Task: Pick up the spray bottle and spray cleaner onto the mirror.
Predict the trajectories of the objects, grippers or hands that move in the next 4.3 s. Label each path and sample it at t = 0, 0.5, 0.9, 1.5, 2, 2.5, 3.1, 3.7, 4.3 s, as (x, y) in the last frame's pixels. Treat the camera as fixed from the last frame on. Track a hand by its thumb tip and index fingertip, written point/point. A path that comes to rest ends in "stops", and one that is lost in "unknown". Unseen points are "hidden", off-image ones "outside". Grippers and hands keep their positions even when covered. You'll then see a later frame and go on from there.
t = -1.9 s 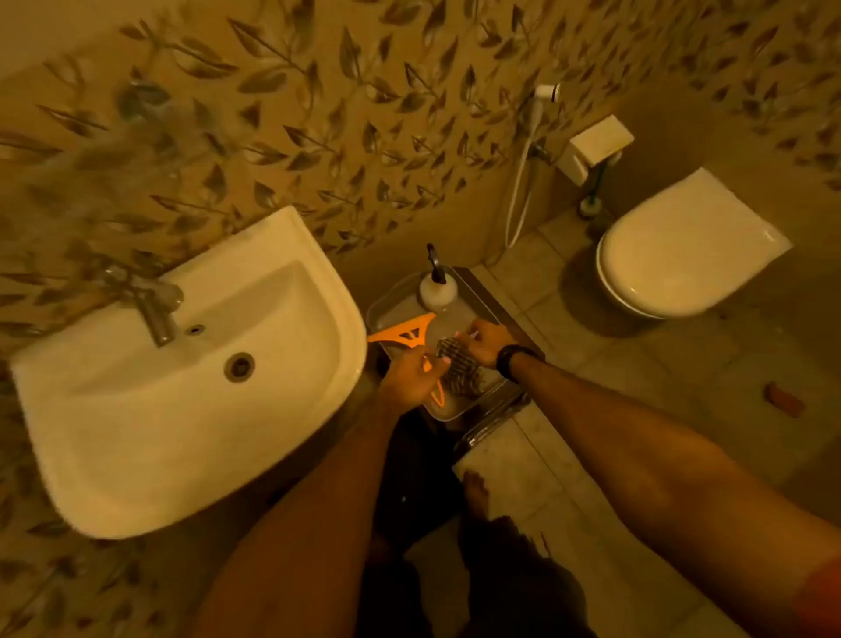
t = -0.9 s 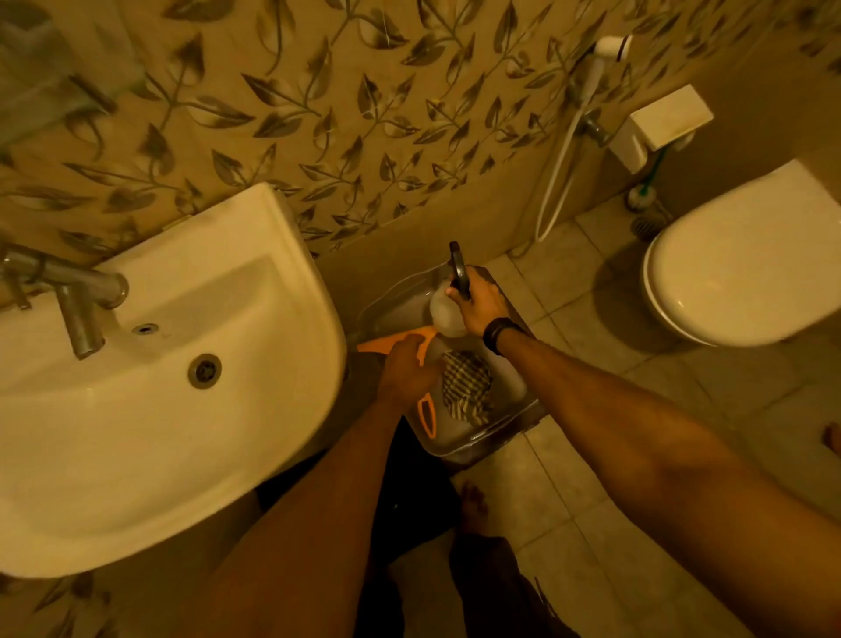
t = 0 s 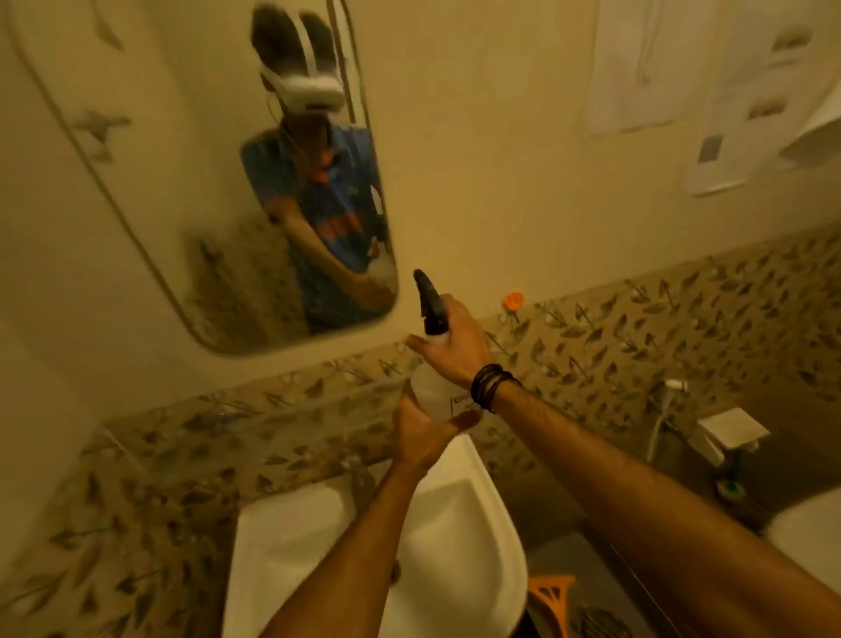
white spray bottle with black nozzle: (442, 375) (308, 334) (214, 258) (237, 156) (328, 168) (307, 263) (260, 331) (343, 364) (421, 395)
left hand: (479, 414)/(436, 375) (363, 378)/(313, 333) (295, 294)/(252, 255) (314, 207)/(255, 171) (383, 216)/(338, 190) (369, 302)/(324, 273) (323, 370)/(296, 339) (401, 402)/(371, 370) (467, 432)/(436, 389)
right hand: (405, 336)/(425, 318) (264, 284)/(277, 265) (156, 210)/(150, 187) (183, 86)/(189, 80) (301, 101)/(308, 97) (284, 221)/(292, 225) (234, 299)/(242, 292) (325, 329)/(336, 331) (406, 353)/(417, 359)

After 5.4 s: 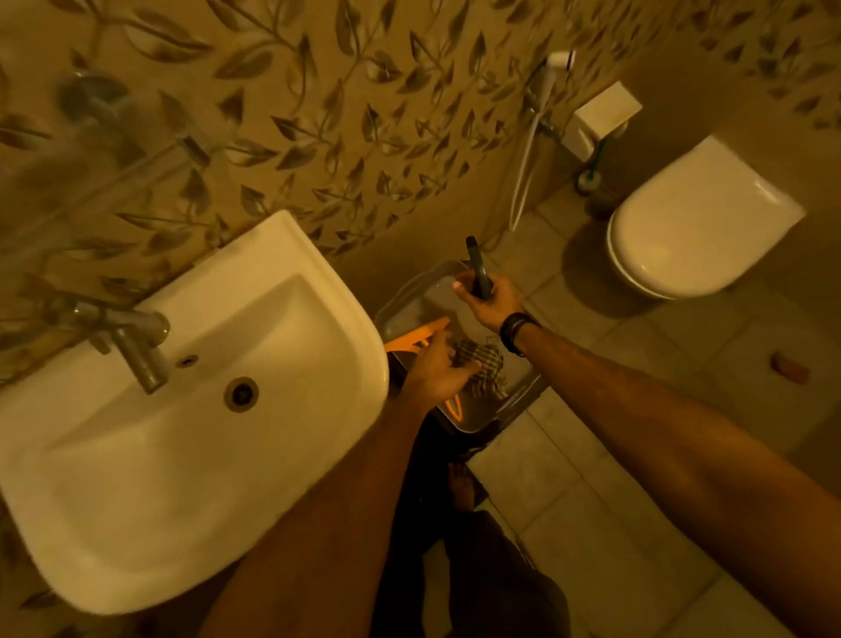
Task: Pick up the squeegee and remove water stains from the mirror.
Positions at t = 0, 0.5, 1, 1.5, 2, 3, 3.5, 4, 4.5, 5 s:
white spray bottle with black nozzle: (477, 305) (459, 299) (467, 297) (467, 297) (467, 297) (467, 297) hidden hidden hidden hidden
orange squeegee: (424, 342) (424, 342) (424, 342) (425, 334) (413, 277) hidden hidden hidden hidden hidden
left hand: (479, 362)/(450, 331) (455, 374)/(436, 364) (443, 378)/(425, 375) (442, 382)/(428, 368) (444, 358)/(417, 329) (5, 269)/outside unknown
right hand: (454, 285)/(457, 291) (443, 293)/(447, 285) (462, 315)/(485, 304) (435, 358)/(435, 358) (427, 306)/(430, 307) outside unknown

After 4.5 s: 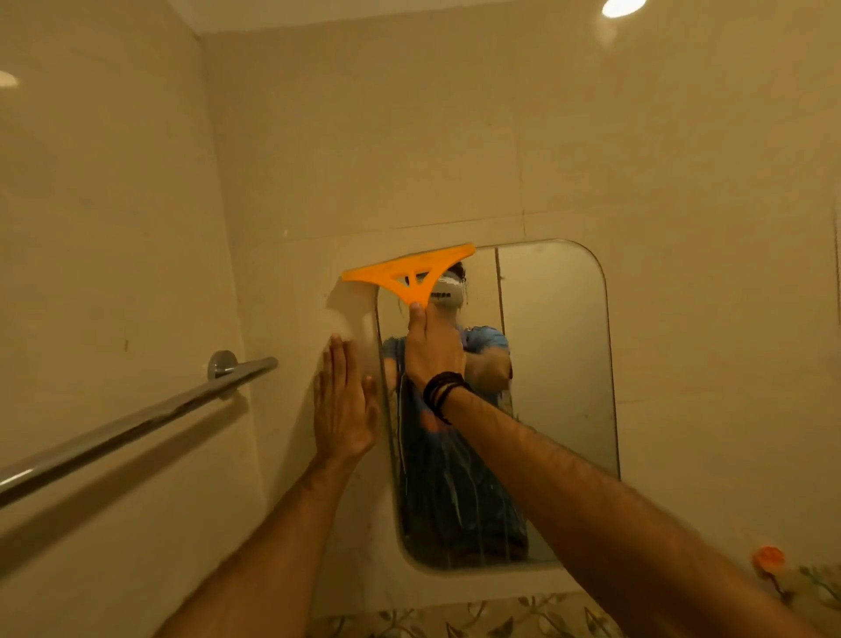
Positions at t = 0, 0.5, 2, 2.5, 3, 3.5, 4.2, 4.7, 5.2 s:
orange squeegee: (414, 279) (451, 388) (453, 353) (467, 473) (463, 368) (474, 494) (465, 507) (467, 448) (489, 552)
left hand: (367, 371)/(343, 339) (382, 390)/(350, 355) (374, 392)/(351, 359) (372, 393)/(350, 360) (371, 393)/(349, 361) (372, 408)/(351, 375) stops
right hand: (418, 302)/(413, 322) (453, 419)/(442, 425) (462, 382)/(460, 393) (477, 508)/(469, 505) (470, 399)/(467, 402) (483, 531)/(473, 528) (476, 546)/(469, 539) (479, 484)/(478, 477) (502, 594)/(494, 591)

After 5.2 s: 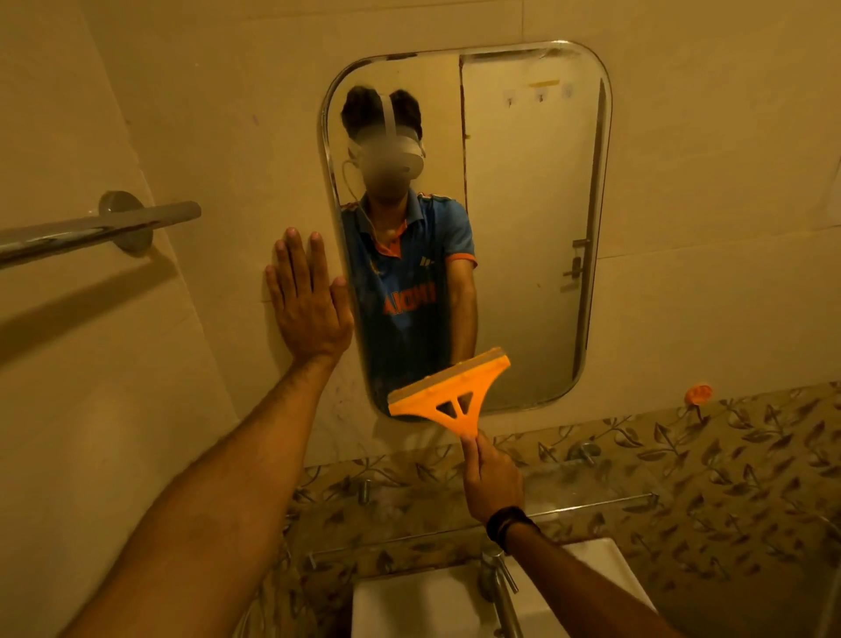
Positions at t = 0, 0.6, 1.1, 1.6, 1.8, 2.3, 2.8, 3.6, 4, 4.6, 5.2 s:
orange squeegee: (456, 404) (448, 290) (455, 380) (473, 119) (478, 58) (471, 108) (472, 201) (486, 298) (506, 165) (501, 353) (503, 369)
left hand: (332, 274)/(302, 236) (331, 274)/(300, 235) (330, 272)/(298, 234) (315, 179)/(282, 130) (315, 164)/(281, 115) (316, 172)/(283, 127) (316, 175)/(283, 129) (320, 197)/(288, 154) (318, 201)/(284, 157) (329, 227)/(296, 186) (333, 243)/(301, 203)
right hand: (469, 437)/(460, 435) (458, 326)/(453, 320) (471, 413)/(462, 422) (486, 164)/(473, 194) (491, 103)/(473, 142) (480, 149)/(465, 176) (487, 237)/(471, 241) (501, 329)/(492, 312) (516, 200)/(499, 218) (517, 384)/(503, 385) (517, 400)/(503, 405)

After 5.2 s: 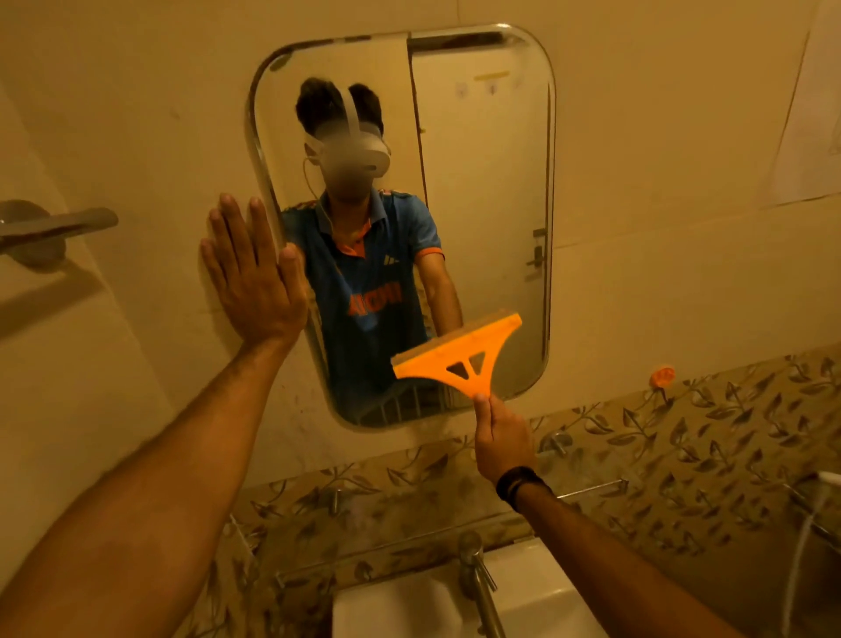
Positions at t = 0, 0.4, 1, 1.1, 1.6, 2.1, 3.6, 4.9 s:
orange squeegee: (468, 366) (486, 341) (490, 407) (488, 403) (437, 405) (396, 390) (443, 115) (448, 85)
left hand: (278, 246)/(238, 204) (279, 242)/(239, 201) (281, 243)/(239, 202) (282, 243)/(239, 202) (280, 244)/(241, 201) (281, 243)/(241, 203) (297, 168)/(235, 129) (308, 165)/(237, 134)
right hand: (482, 397)/(471, 403) (504, 376)/(490, 395) (504, 437)/(492, 452) (503, 433)/(493, 451) (450, 439)/(442, 439) (412, 423)/(411, 431) (462, 149)/(466, 197) (464, 125)/(463, 171)

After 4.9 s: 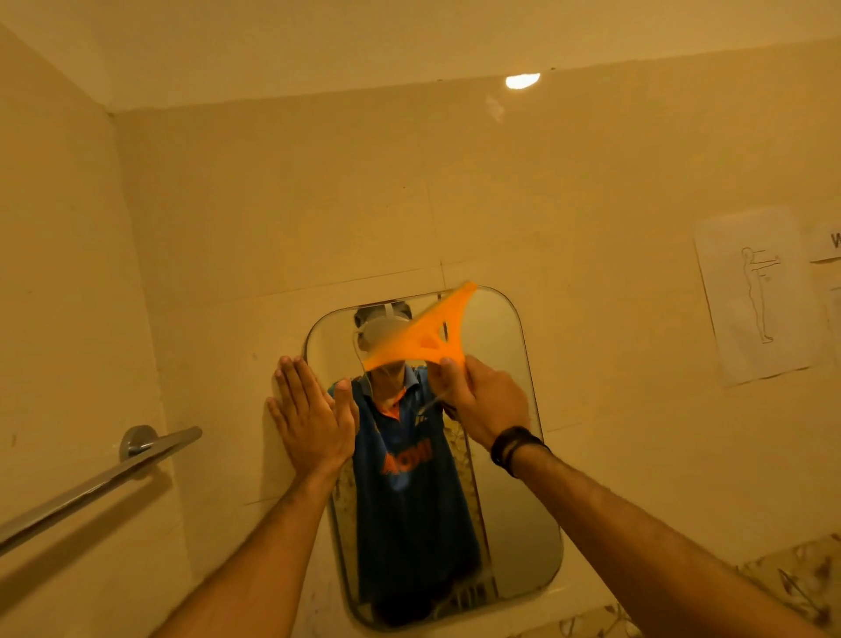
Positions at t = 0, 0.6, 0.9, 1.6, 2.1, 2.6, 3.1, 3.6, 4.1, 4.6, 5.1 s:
orange squeegee: (435, 335) (496, 456) (510, 472) (521, 544) (493, 473) (529, 614) (528, 558) (482, 591) (456, 624) (439, 631) outside
left hand: (340, 383)/(293, 364) (348, 387)/(294, 373) (353, 399)/(301, 384) (357, 454)/(312, 430) (360, 475)/(317, 449) (362, 483)/(319, 459) (359, 493)/(319, 466) (329, 524)/(303, 491) (329, 525)/(308, 490) (331, 529)/(310, 492) (329, 543)/(310, 501)
right hand: (447, 361)/(451, 387) (508, 485)/(498, 495) (526, 502)/(522, 530) (532, 580)/(526, 608) (502, 503)/(497, 535) outside (534, 593)/(526, 612) (500, 634)/outside outside outside outside

